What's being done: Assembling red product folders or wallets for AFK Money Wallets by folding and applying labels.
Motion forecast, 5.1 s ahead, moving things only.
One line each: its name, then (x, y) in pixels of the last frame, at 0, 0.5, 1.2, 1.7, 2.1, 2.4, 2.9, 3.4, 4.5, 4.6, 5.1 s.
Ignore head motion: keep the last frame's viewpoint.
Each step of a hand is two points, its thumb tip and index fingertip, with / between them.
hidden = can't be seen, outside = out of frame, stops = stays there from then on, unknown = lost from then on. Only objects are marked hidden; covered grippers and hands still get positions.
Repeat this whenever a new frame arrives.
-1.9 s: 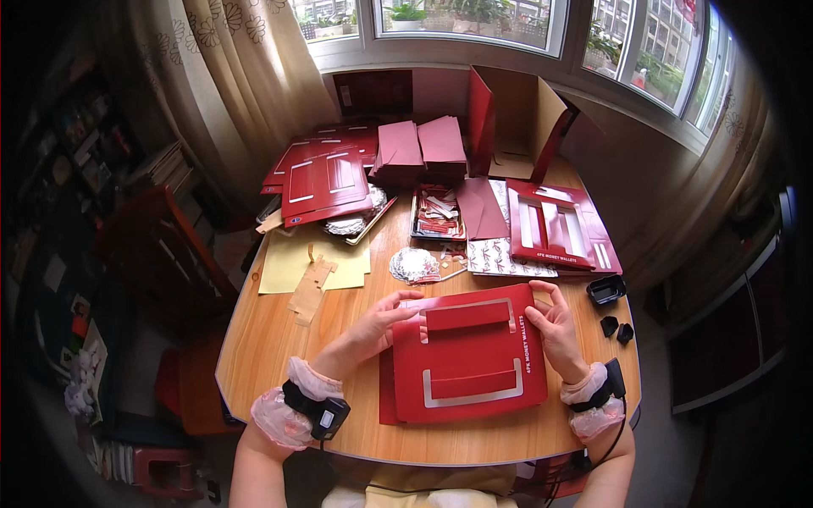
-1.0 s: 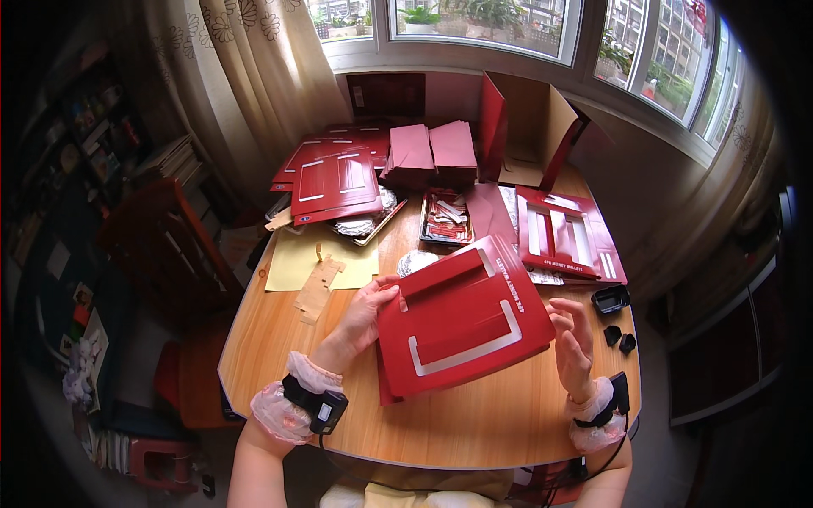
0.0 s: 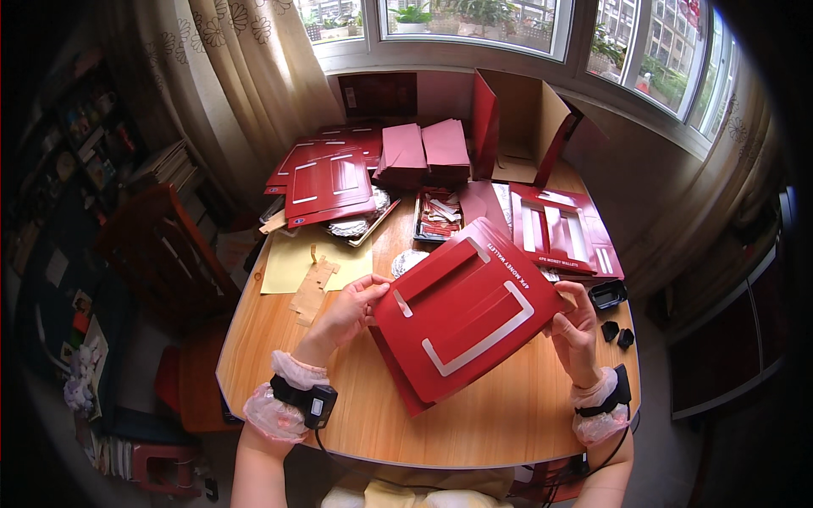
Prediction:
red cardboard money wallet folder: (465, 312) (463, 318) (470, 312) (490, 276) (483, 278) (476, 281) (477, 292) (480, 294) (492, 281) (494, 274) (472, 301)
left hand: (382, 285)/(390, 286) (387, 286)/(397, 285) (375, 269)/(381, 257) (438, 340)/(431, 293) (439, 339)/(437, 312) (436, 335)/(438, 318) (436, 333)/(437, 320) (440, 340)/(438, 325) (433, 340)/(436, 310) (406, 316)/(403, 277) (362, 274)/(360, 256)
right hand: (557, 314)/(558, 284) (524, 357)/(541, 305) (530, 350)/(544, 331) (538, 327)/(548, 316) (527, 340)/(536, 329) (526, 332)/(531, 310) (527, 336)/(533, 320) (521, 341)/(530, 325) (557, 302)/(564, 283) (557, 302)/(564, 283) (531, 339)/(536, 331)

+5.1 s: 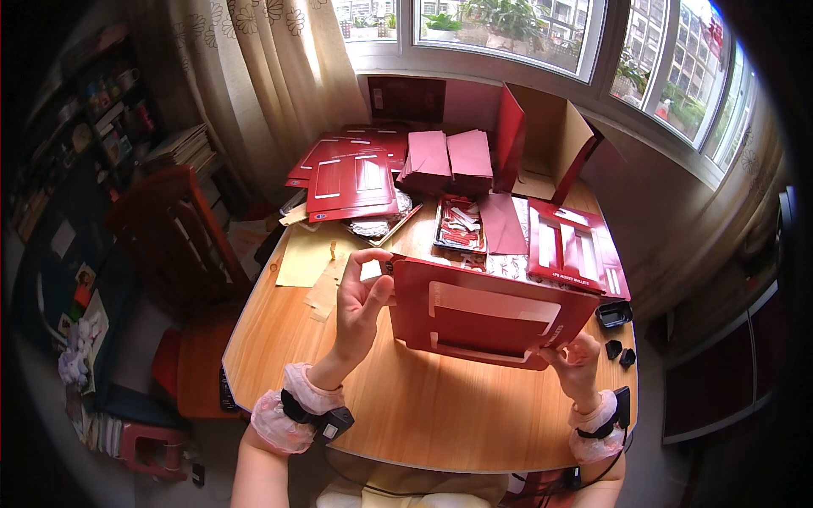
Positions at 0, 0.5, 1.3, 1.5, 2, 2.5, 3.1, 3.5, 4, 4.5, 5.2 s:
red cardboard money wallet folder: (489, 311) (471, 322) (493, 332) (493, 321) (500, 340) (497, 336) (496, 345) (496, 339) (489, 332) (487, 341) (458, 276)
left hand: (388, 277)/(385, 259) (394, 287)/(379, 299) (436, 335)/(427, 312) (436, 340)/(426, 321) (441, 330)/(446, 313) (442, 342)/(444, 323) (424, 340)/(426, 310) (458, 367)/(480, 344) (445, 343)/(466, 325) (435, 322)/(448, 310) (377, 267)/(391, 261)
right hand: (539, 352)/(544, 345) (539, 362)/(544, 345) (559, 363)/(559, 357) (564, 362)/(568, 359) (571, 362)/(574, 368) (555, 396)/(573, 400) (558, 388)/(569, 394) (517, 398)/(539, 404) (494, 383)/(517, 391) (519, 386)/(525, 362) (522, 305)/(524, 285)

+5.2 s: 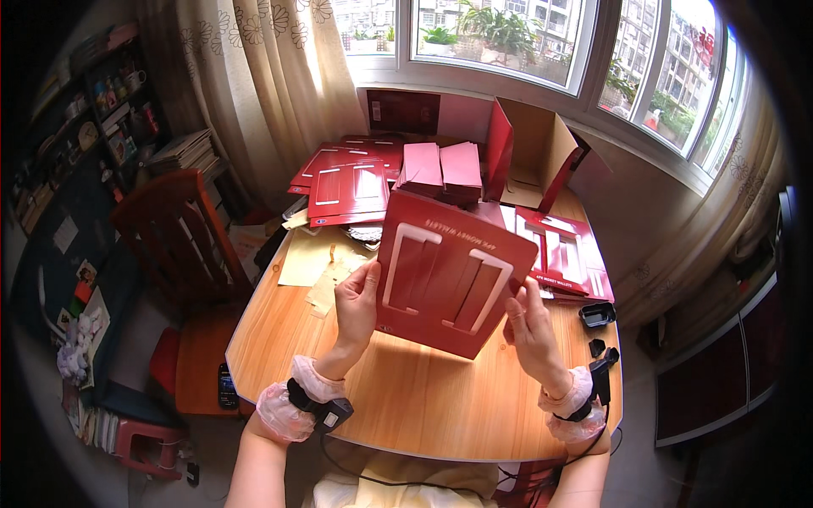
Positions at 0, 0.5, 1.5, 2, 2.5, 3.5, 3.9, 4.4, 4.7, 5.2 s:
red cardboard money wallet folder: (448, 276) (449, 286) (459, 293) (459, 294) (457, 300) (460, 327) (456, 322) (449, 322) stops
left hand: (375, 267)/(388, 262) (380, 270)/(397, 267) (395, 279)/(414, 276) (397, 279)/(410, 274) (404, 282)/(409, 275) (418, 306)/(421, 306) (415, 302)/(412, 302) (410, 299)/(397, 298) (411, 298)/(396, 295) (410, 297)/(393, 292)
right hand: (506, 302)/(509, 285) (509, 298)/(511, 271) (517, 287)/(516, 274) (512, 291)/(506, 280) (508, 297)/(515, 281) (509, 311)/(503, 306) (508, 308)/(502, 309) (497, 312)/(490, 312) (490, 312)/(487, 310) (489, 314)/(484, 307)

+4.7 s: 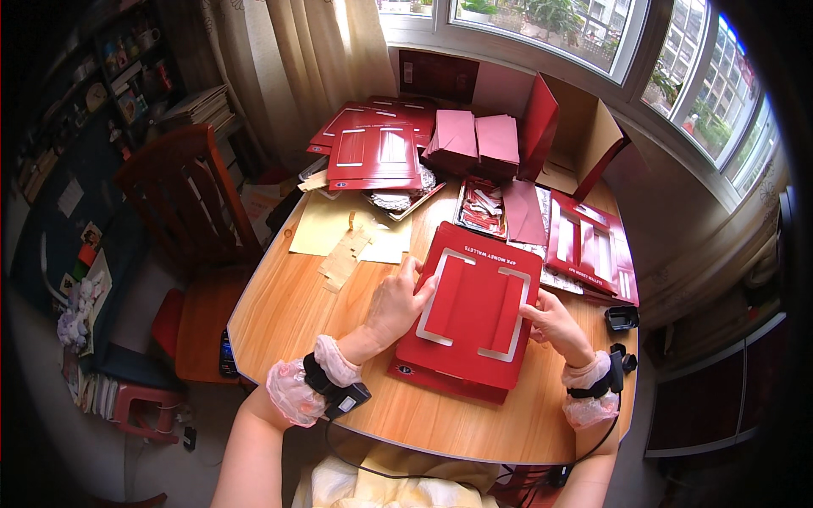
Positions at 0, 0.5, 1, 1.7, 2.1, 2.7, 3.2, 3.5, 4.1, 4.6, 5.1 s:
red cardboard money wallet folder: (471, 309) (467, 309) (469, 315) (473, 311) (465, 324) (465, 326) (471, 325) (473, 330) (481, 327) stops
left hand: (435, 278)/(418, 272) (434, 276)/(415, 269) (428, 273)/(416, 281) (433, 271)/(416, 282) (429, 265)/(417, 286) (436, 273)/(414, 289) (432, 273)/(424, 280) (425, 267)/(422, 242) (436, 269)/(431, 249) stops
right hand: (518, 302)/(513, 298) (516, 303)/(511, 295) (518, 306)/(513, 298) (520, 306)/(516, 294) (515, 315)/(511, 300) (513, 316)/(510, 300) (525, 290)/(539, 272) (530, 290)/(547, 273) (540, 287)/(553, 276) (541, 287)/(552, 275) (545, 283)/(550, 269)

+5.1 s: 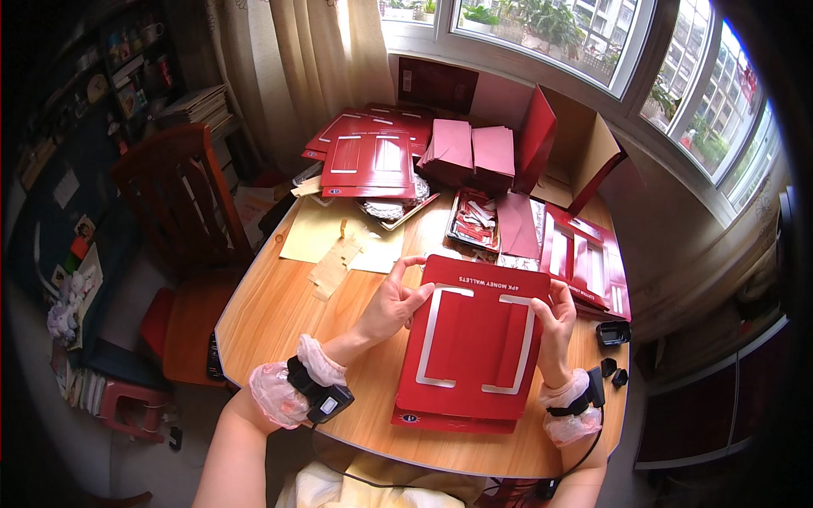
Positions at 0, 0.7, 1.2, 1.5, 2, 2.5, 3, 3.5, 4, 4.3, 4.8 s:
red cardboard money wallet folder: (473, 343) (475, 355) (476, 361) (477, 365) (475, 362) (471, 357) (454, 352) (471, 373) (458, 370) (450, 369) (449, 369)
left hand: (429, 287)/(424, 264) (432, 292)/(442, 282) (419, 281)/(444, 285) (418, 286)/(444, 290) (421, 283)/(426, 283) (431, 290)/(432, 283) (405, 271)/(408, 278) (440, 314)/(432, 305) (427, 293)/(422, 294) (421, 286)/(419, 290) (415, 282)/(415, 292)
right hand: (536, 297)/(542, 283) (537, 292)/(527, 286) (537, 292)/(527, 286) (537, 293)/(530, 284) (537, 293)/(527, 286) (541, 292)/(527, 287) (529, 302)/(530, 299) (535, 314)/(531, 321) (528, 318)/(530, 317) (511, 330)/(519, 317) (503, 343)/(515, 319)

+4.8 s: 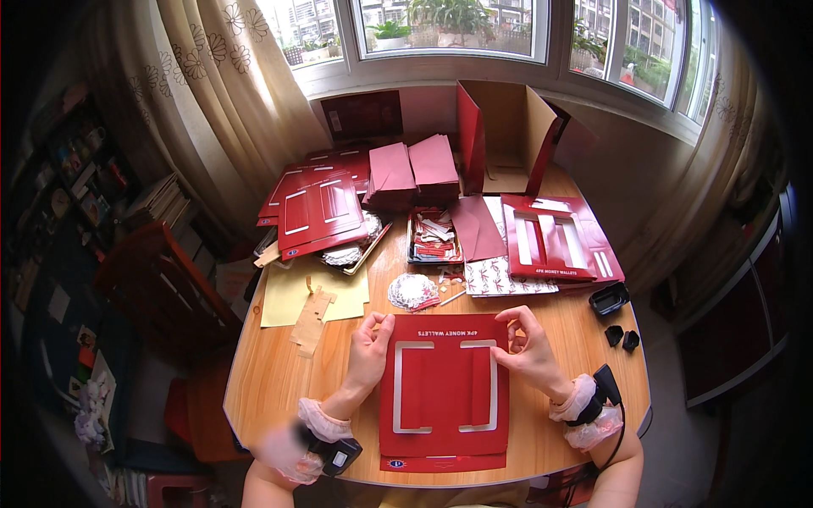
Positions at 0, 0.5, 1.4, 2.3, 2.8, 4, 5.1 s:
red cardboard money wallet folder: (445, 390) (451, 395) (449, 402) (459, 391) (461, 381) (464, 401) (468, 408)
left hand: (387, 317)/(391, 326) (395, 320)/(402, 336) (423, 345)/(408, 310) (404, 330)/(393, 311) (405, 326)/(407, 312) (420, 333)/(425, 333) (425, 342)/(426, 331)
right hand: (491, 349)/(496, 322) (497, 347)/(500, 322) (495, 349)/(498, 323) (509, 343)/(508, 315) (513, 335)/(514, 306) (430, 347)/(425, 323) (437, 355)/(428, 330)

